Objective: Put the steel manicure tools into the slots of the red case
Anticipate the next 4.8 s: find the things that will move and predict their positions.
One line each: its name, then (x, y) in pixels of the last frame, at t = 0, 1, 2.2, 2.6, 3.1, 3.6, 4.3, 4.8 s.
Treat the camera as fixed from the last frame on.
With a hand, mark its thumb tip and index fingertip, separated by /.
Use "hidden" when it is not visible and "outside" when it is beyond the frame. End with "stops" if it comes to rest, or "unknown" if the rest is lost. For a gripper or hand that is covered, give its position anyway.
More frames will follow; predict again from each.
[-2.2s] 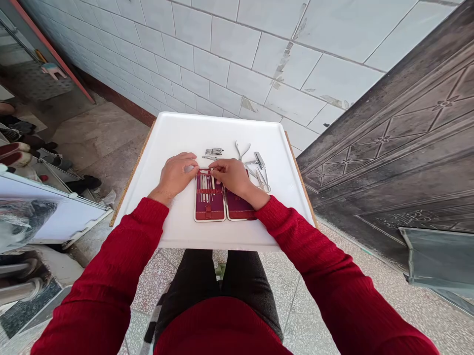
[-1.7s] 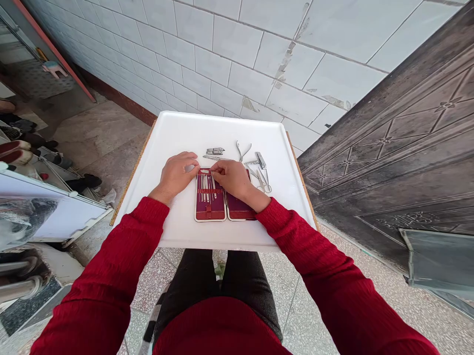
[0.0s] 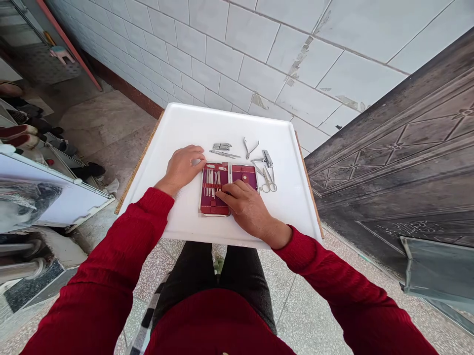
slim steel cuticle pusher: (222, 154) (222, 154) (222, 154) (222, 154) (222, 154) (219, 150) (226, 154) (231, 161)
left hand: (202, 161)/(205, 166) (202, 160)/(204, 165) (200, 160)/(202, 165) (201, 155)/(201, 161) (201, 147)/(204, 153) (203, 146)/(207, 149) stops
right hand: (226, 197)/(213, 195) (218, 197)/(221, 200) (228, 153)/(225, 156) (230, 153)/(229, 158) (233, 149)/(230, 155) (225, 152)/(224, 157) (230, 163)/(229, 164) (229, 168)/(228, 151)

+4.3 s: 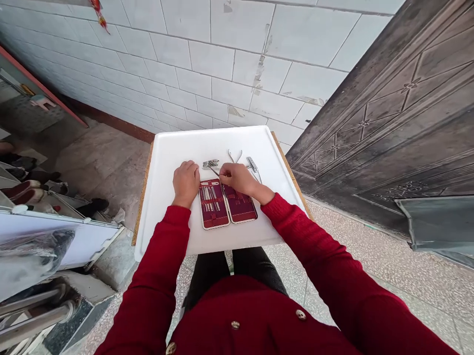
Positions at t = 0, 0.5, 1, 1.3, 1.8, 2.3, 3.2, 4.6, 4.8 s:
slim steel cuticle pusher: (216, 174) (221, 179) (221, 180) (219, 183) (217, 187) (217, 192) (217, 197) stops
slim steel manicure knife: (215, 170) (215, 170) (215, 170) (215, 170) (215, 170) (215, 170) (210, 170) (216, 185) (214, 180)
left hand: (196, 170)/(201, 171) (196, 170)/(201, 172) (196, 170)/(201, 172) (197, 170)/(201, 172) (204, 177)/(204, 176) (205, 180)/(204, 176) stops
right hand: (221, 178)/(220, 180) (220, 185)/(217, 170) (218, 179)/(219, 170) (218, 178)/(218, 172) (216, 180)/(217, 176) (220, 181)/(213, 182) (218, 168)/(217, 170) (213, 182)/(215, 176) (214, 183)/(211, 169)

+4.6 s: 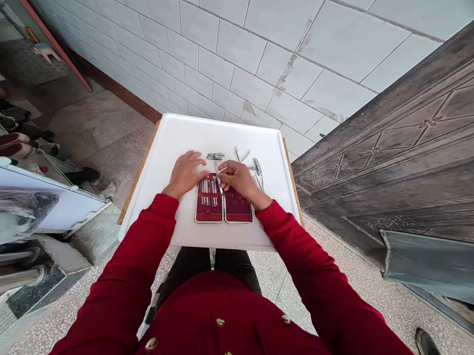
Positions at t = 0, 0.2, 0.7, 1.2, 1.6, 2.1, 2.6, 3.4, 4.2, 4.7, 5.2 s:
slim steel manicure knife: (218, 178) (217, 173) (218, 173) (219, 177) (221, 179) (221, 182) (222, 186) (222, 186) (213, 192) stops
right hand: (215, 175)/(218, 170) (215, 176)/(215, 161) (218, 177)/(214, 159) (219, 175)/(213, 163) (218, 168)/(213, 166) (219, 172)/(214, 173) (219, 175)/(214, 176) (221, 175)/(216, 173) (219, 156)/(218, 157) (218, 158)/(213, 157) (216, 162)/(213, 160)

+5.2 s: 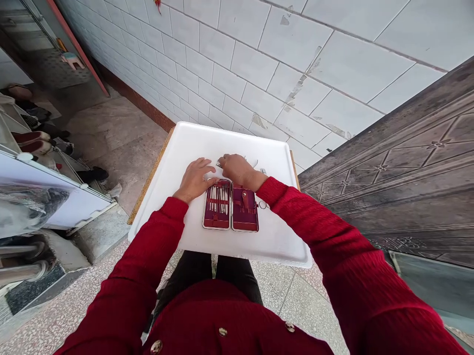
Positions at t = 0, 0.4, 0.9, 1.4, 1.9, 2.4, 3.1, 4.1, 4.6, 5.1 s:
small steel nail clipper: (221, 165) (227, 188) (224, 217) (220, 222) (213, 222) stops
slanted steel nail clipper: (227, 162) (227, 162) (227, 162) (227, 162) (227, 162) (227, 162) (223, 161) (221, 165) (221, 165) (224, 207)
right hand: (226, 169)/(223, 167) (230, 189)/(227, 187) (230, 223)/(227, 220) (226, 223)/(223, 223) (220, 223)/(219, 225) (216, 217)/(214, 219) (229, 163)/(228, 164) (225, 164)/(226, 167) (225, 170)/(223, 165) (230, 215)/(228, 215)

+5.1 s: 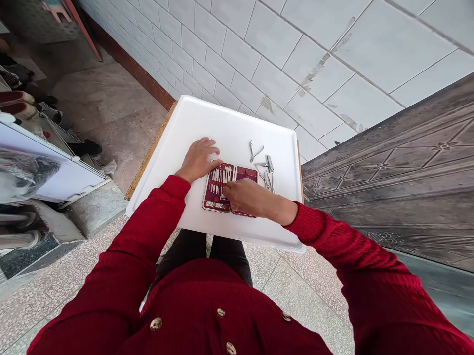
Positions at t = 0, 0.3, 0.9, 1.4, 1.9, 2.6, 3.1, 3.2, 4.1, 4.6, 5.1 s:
slanted steel nail clipper: (224, 190) (219, 197) (215, 198) (213, 199) (214, 196) stops
flat steel nail file: (261, 176) (261, 176) (261, 176) (261, 176) (261, 176) (261, 176) (263, 172) (264, 171) (268, 163) (264, 175) (262, 178)
right hand: (231, 198)/(228, 198) (229, 200)/(225, 201) (224, 200)/(222, 202) (217, 198)/(215, 204) (222, 189)/(218, 188) (276, 165)/(275, 169) (271, 171)/(266, 173) (268, 169)/(264, 172) (264, 165)/(267, 167) (254, 173)/(259, 170) (253, 176)/(253, 168)

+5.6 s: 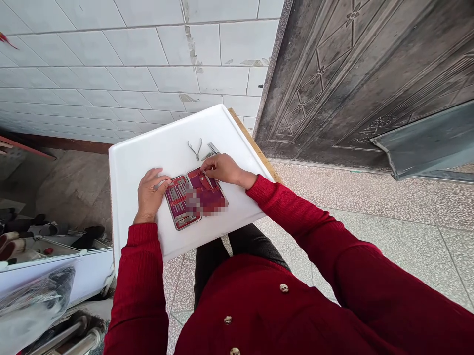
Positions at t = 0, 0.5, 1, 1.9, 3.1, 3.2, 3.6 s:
steel tweezers: (207, 156) (207, 156) (207, 156) (205, 159) (205, 168) (206, 170) (205, 173)
right hand: (208, 173)/(201, 174) (209, 175)/(204, 178) (214, 166)/(208, 166) (216, 167)/(213, 170) (208, 173)/(199, 167) stops

